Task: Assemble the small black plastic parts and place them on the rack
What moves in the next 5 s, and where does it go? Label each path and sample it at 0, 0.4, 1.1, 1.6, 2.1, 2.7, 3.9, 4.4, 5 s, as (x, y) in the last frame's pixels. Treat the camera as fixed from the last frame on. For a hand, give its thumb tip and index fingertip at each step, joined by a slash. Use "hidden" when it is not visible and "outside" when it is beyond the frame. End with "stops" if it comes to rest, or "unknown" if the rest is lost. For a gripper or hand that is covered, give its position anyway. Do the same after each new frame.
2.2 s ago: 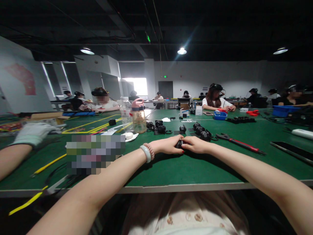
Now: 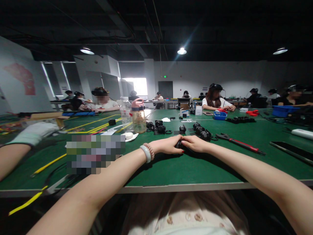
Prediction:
right hand: (183, 144)/(179, 142) (184, 150)/(179, 143) (184, 147)/(180, 144) (183, 145)/(179, 142) (183, 143)/(178, 142) (183, 140)/(181, 143) (184, 147)/(180, 143) (183, 145)/(179, 142) (184, 150)/(179, 143)

